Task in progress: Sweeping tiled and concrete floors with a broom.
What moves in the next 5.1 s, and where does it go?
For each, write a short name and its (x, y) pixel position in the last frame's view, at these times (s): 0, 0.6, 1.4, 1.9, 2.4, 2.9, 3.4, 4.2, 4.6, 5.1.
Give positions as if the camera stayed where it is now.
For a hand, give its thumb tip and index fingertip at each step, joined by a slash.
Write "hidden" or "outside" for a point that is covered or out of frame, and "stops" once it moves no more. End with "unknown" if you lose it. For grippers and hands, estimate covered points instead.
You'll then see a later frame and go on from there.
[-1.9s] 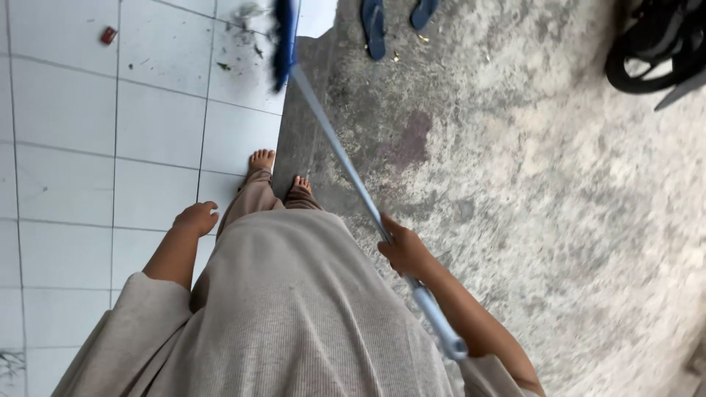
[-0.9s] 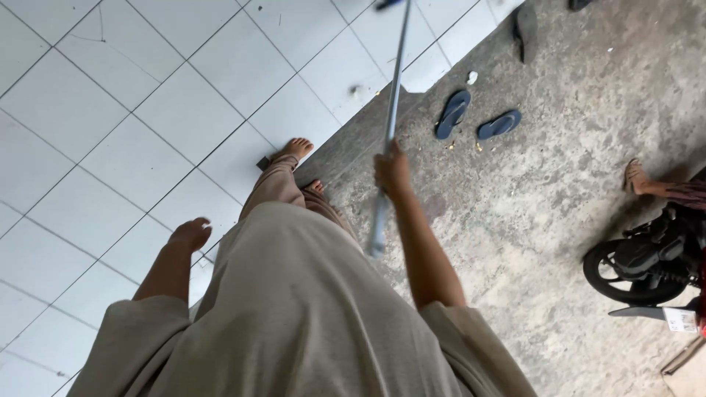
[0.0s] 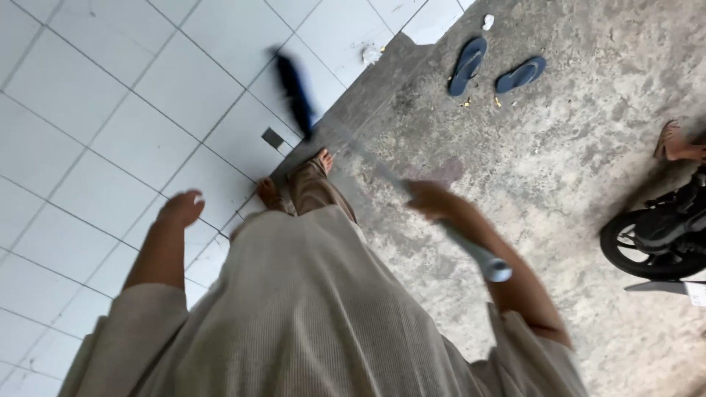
blue broom with black bristles: (370, 161) (360, 145) (458, 89) (474, 141) (463, 67) (317, 92) (119, 184) outside (63, 116) outside
left hand: (206, 198)/(202, 189) (216, 213)/(214, 204) (254, 182)/(253, 172) (248, 185)/(245, 177) (255, 171)/(253, 162) (184, 197)/(183, 190) (120, 181)/(122, 176) (91, 142)/(96, 137) (93, 142)/(97, 137) (84, 170)/(87, 165)
right hand: (401, 206)/(395, 190) (386, 220)/(386, 198) (463, 137)/(465, 129) (525, 199)/(519, 197) (496, 99)/(487, 100) (367, 170)/(368, 145) (168, 184)/(172, 182) (268, 56)/(271, 53) (148, 143)/(159, 140) (259, 20)/(266, 20)

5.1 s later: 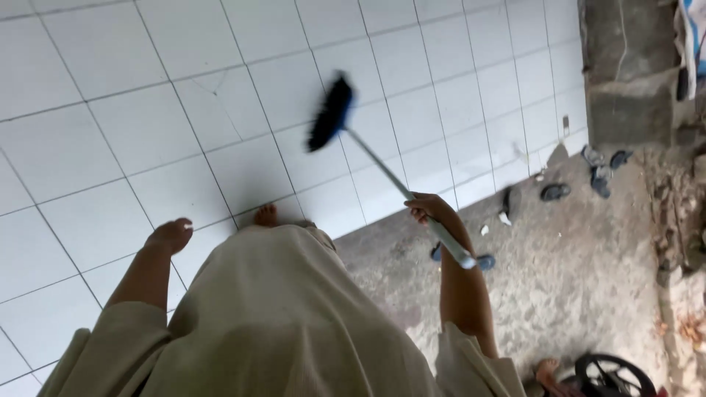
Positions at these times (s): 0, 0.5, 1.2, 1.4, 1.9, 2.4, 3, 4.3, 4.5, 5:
blue broom with black bristles: (383, 168) (349, 121) (270, 47) (392, 39) (378, 6) outside outside outside outside outside
left hand: (198, 224)/(196, 217) (200, 227)/(196, 223) (191, 137)/(188, 136) (180, 139)/(176, 139) (185, 109)/(181, 108) outside outside outside outside outside
right hand: (405, 200)/(405, 200) (383, 189)/(377, 178) (320, 81)/(319, 86) (412, 79)/(413, 79) (395, 63)/(396, 66) outside outside outside outside outside

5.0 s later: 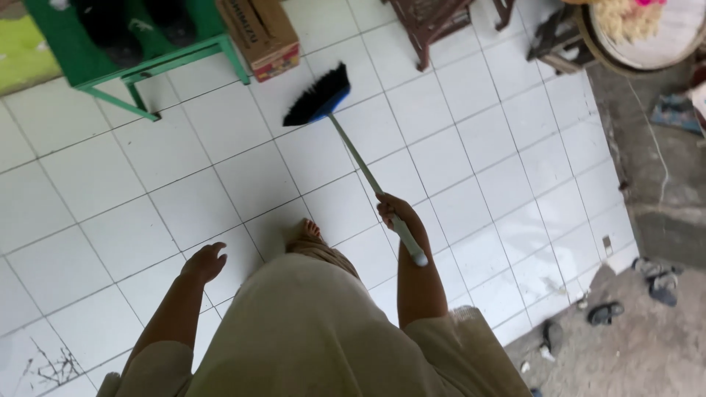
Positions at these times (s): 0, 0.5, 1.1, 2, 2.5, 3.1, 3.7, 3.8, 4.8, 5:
blue broom with black bristles: (360, 161) (485, 271) (386, 88) (497, 188) (520, 130) (575, 198) (566, 117) (565, 104) (621, 140) (634, 108)
left hand: (229, 252)/(226, 241) (272, 217)/(273, 206) (314, 120)/(315, 111) (325, 81)/(326, 79) (359, 80)/(358, 78) (447, 78)/(444, 76) (451, 78)/(444, 77) (456, 72)/(450, 70) (520, 48)/(514, 49) (524, 47)/(518, 48)
right hand: (380, 195)/(384, 200) (445, 284)/(447, 291) (405, 127)/(403, 123) (472, 202)/(472, 208) (509, 173)/(504, 175) (554, 204)/(553, 211) (587, 159)/(574, 161) (583, 135)/(570, 139) (591, 143)/(599, 154) (625, 126)/(611, 138)

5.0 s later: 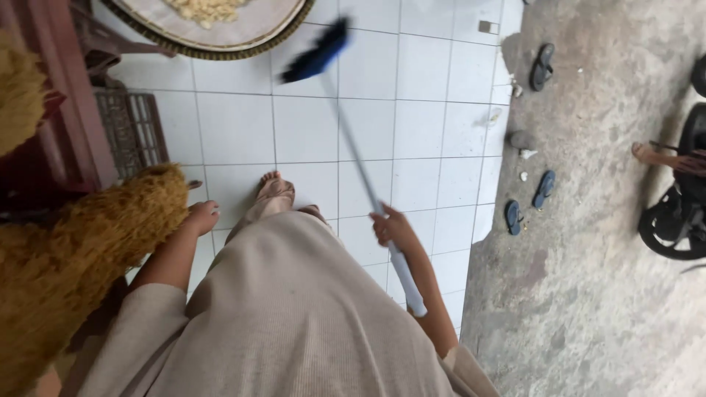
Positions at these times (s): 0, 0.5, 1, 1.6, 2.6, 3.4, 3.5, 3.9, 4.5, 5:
blue broom with black bristles: (356, 157) (314, 196) (395, 169) (303, 268) (446, 327) (463, 234) (461, 236) (425, 360) (502, 273) (484, 348)
left hand: (225, 209)/(222, 201) (240, 205)/(239, 193) (249, 208)/(246, 196) (291, 266)/(290, 254) (313, 221)/(314, 211) (332, 180)/(333, 178) (336, 172)/(338, 170) (376, 180)/(376, 176) (396, 221)/(395, 215) (465, 225)/(469, 216)
right hand: (369, 217)/(374, 206) (346, 228)/(343, 218) (362, 214)/(381, 200) (325, 304)/(324, 284) (402, 368)/(419, 363) (437, 252)/(439, 248) (428, 264)/(436, 256) (390, 382)/(403, 383) (488, 288)/(483, 286) (452, 361)/(460, 363)

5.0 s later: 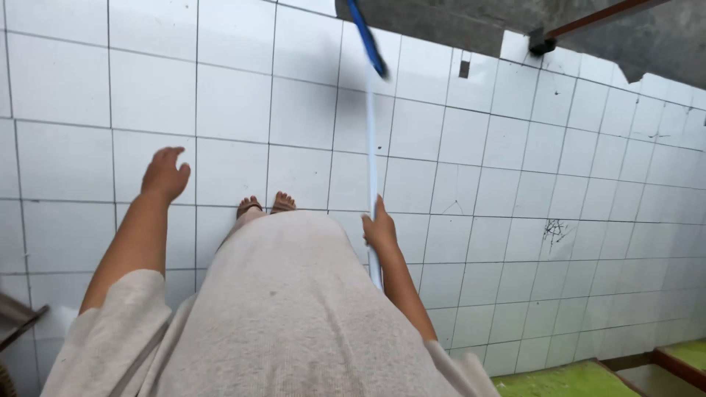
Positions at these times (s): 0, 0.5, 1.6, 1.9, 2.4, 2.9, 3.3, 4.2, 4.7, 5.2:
blue broom with black bristles: (372, 154) (416, 177) (365, 10) outside outside (183, 104) outside (122, 197) outside outside
left hand: (186, 166)/(179, 149) (163, 188)/(159, 179) (142, 85)/(143, 82) (163, 119)/(161, 118) (197, 126)/(194, 126) (198, 135)/(194, 137) (225, 145)/(223, 147) (150, 222)/(148, 222) (150, 233)/(152, 232) (131, 222)/(133, 218)
right hand: (363, 216)/(380, 194) (416, 190)/(414, 189) (357, 48)/(368, 50) outside outside (225, 60)/(231, 67) outside (139, 162)/(149, 149) outside (60, 18)/(63, 13)

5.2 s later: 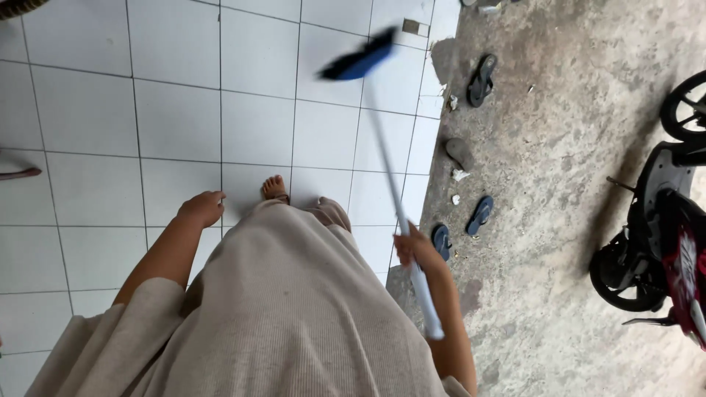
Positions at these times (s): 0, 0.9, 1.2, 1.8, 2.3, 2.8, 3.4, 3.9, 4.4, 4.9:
blue broom with black bristles: (388, 171) (348, 0) (488, 30) (436, 49) (371, 80) (488, 78) (441, 141) (519, 159) (462, 285) (548, 203)
left hand: (223, 204)/(224, 195) (257, 190)/(251, 184) (283, 100)/(280, 92) (281, 123)/(276, 118) (271, 111)/(269, 103) (264, 106)/(262, 98) (261, 53)/(261, 48) (342, 97)/(342, 92) (491, 84)/(495, 82) (510, 143)/(509, 145)
right hand: (394, 235)/(395, 217) (384, 31)/(383, 36) (498, 68)/(498, 71) (479, 113)/(467, 105) (414, 128)/(407, 110) (457, 117)/(469, 113) (451, 194)/(451, 186) (484, 203)/(500, 194) (437, 291)/(441, 298) (522, 219)/(519, 219)

